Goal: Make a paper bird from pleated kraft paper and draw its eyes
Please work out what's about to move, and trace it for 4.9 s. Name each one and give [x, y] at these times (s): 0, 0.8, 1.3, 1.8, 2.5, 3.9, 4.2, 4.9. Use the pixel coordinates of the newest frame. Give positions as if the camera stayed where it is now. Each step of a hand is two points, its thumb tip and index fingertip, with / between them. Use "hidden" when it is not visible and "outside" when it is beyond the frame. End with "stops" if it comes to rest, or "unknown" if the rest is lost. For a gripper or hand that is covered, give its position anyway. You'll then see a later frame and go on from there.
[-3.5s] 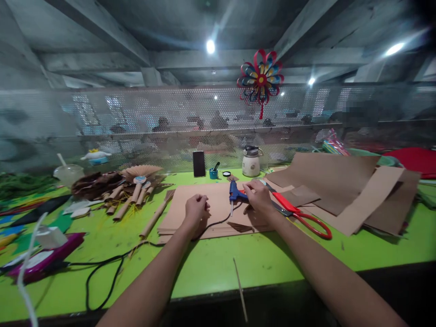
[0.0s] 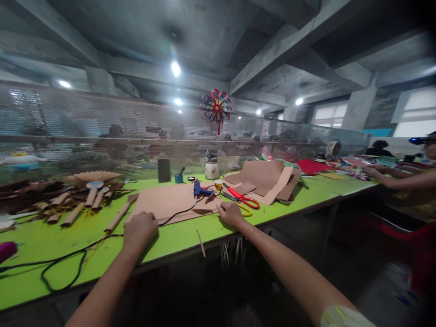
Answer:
long pleated kraft paper bird body: [121, 213] [121, 213] [121, 213] [121, 213] [121, 213] [125, 210] [127, 209] [144, 189]
left hand: [152, 221]/[155, 223] [155, 223]/[155, 226] [152, 224]/[155, 223] [151, 225]/[155, 224] [154, 225]/[155, 227] [115, 216]/[107, 214] [119, 219]/[111, 217] [139, 217]/[136, 216]
right hand: [217, 209]/[219, 206] [218, 209]/[219, 206] [218, 209]/[219, 205] [217, 208]/[219, 204] [218, 207]/[221, 209] [220, 207]/[222, 215] [220, 207]/[222, 216] unknown

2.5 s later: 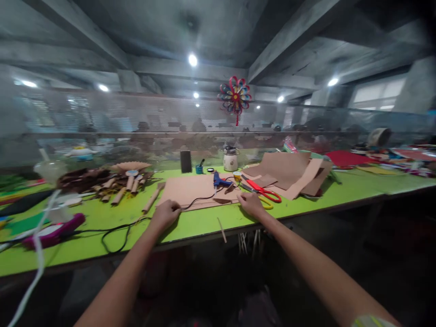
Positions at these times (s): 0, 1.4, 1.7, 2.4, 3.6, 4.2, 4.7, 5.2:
long pleated kraft paper bird body: [153, 197] [155, 194] [157, 194] [171, 177] [192, 183] [182, 172] [190, 179] [194, 176]
left hand: [180, 209]/[181, 211] [148, 199]/[142, 197] [151, 202]/[145, 200] [168, 201]/[165, 200] [191, 185]/[198, 184] [179, 165]/[187, 163] [194, 177]/[195, 177] [197, 177]/[198, 180]

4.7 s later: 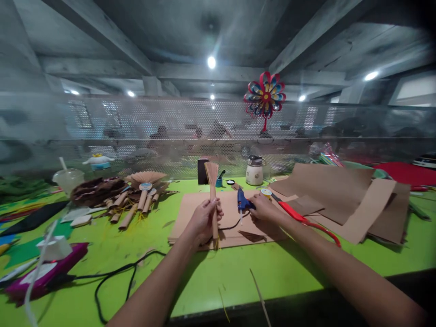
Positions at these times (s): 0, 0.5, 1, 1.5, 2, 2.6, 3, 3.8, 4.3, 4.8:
blue hot glue gun: [243, 202] [247, 192] [256, 175] [245, 194] [243, 198] stops
left hand: [218, 201]/[219, 200] [224, 204]/[223, 205] [224, 205]/[224, 207] [223, 207]/[221, 203] [225, 207]/[222, 204] [226, 207]/[223, 206] stops
right hand: [252, 208]/[250, 205] [248, 200]/[247, 193] [251, 183]/[249, 181] [249, 199]/[244, 209] [245, 203]/[244, 213] [245, 203]/[244, 213] [244, 203]/[246, 214] [244, 203]/[251, 214] stops

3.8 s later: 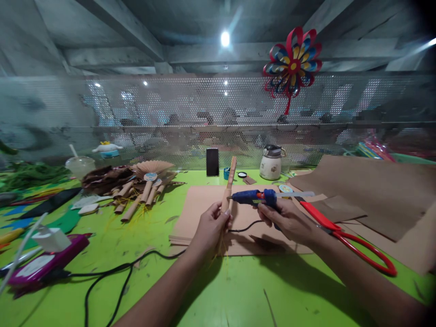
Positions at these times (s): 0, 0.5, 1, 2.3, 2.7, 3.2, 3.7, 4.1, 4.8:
right hand: [259, 207]/[267, 222] [259, 205]/[267, 220] [259, 207]/[266, 221] [258, 207]/[265, 222] [258, 204]/[260, 223] [260, 201]/[255, 213] [261, 200]/[256, 212] [261, 199]/[255, 210] [266, 196]/[260, 207]

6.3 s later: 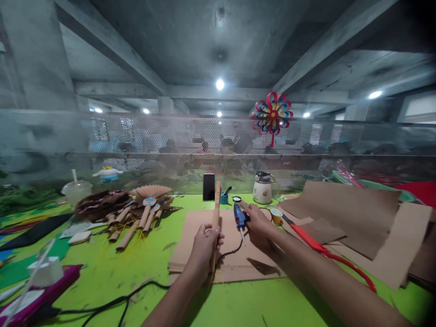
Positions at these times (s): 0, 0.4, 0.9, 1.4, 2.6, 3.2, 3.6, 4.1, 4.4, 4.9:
blue hot glue gun: [240, 216] [244, 219] [249, 218] stops
long pleated kraft paper bird body: [216, 220] [219, 222] [222, 221] [223, 221] [227, 224] [226, 226] [225, 225] [227, 226] [228, 225] [223, 223]
small pleated kraft paper wing: hidden hidden [276, 246] [275, 245] [280, 249] [266, 245] [255, 243] [238, 239] [237, 239] [242, 240]
small pleated kraft paper wing: [262, 267] [262, 267] [262, 267] [262, 267] [262, 267] [268, 287] [261, 277] [262, 270] stops
left hand: [221, 226]/[215, 228] [223, 228]/[217, 230] [226, 230]/[222, 231] [225, 228]/[223, 230] [229, 229]/[225, 233] [228, 230]/[225, 234] [227, 231]/[224, 235] [229, 232]/[226, 236] [230, 231]/[226, 236] [225, 229]/[225, 233]
right hand: [249, 222]/[241, 215] [257, 221]/[253, 218] [276, 230]/[281, 239] [274, 243]/[276, 246] [272, 240]/[272, 244] [280, 287]/[264, 281] [265, 275]/[262, 278] [244, 230]/[246, 237] [237, 234]/[243, 240] [244, 239]/[246, 237]

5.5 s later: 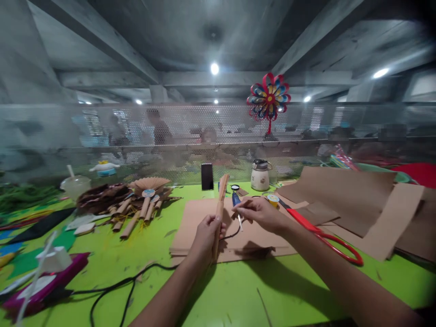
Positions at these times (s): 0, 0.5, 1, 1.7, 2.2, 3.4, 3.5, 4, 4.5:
long pleated kraft paper bird body: [219, 213] [229, 213] [233, 215] [235, 214] [236, 214] [236, 215] [235, 215] [233, 215] [231, 219]
small pleated kraft paper wing: [234, 214] [238, 215] [241, 213] [240, 212] [240, 212] [240, 211] [240, 210] [237, 209] [227, 202]
left hand: [223, 217]/[221, 222] [235, 221]/[230, 224] [235, 222]/[234, 228] [237, 223]/[237, 229] [237, 220]/[238, 229] [238, 223]/[232, 235] [238, 223]/[232, 233] [236, 221]/[231, 233] [230, 219]/[235, 229]
right hand: [236, 211]/[232, 216] [244, 209]/[243, 210] [245, 209]/[247, 215] [242, 209]/[244, 215] [243, 210]/[244, 217] [239, 215]/[239, 218] [239, 214]/[239, 218] [236, 214]/[239, 217] [242, 205]/[244, 217]

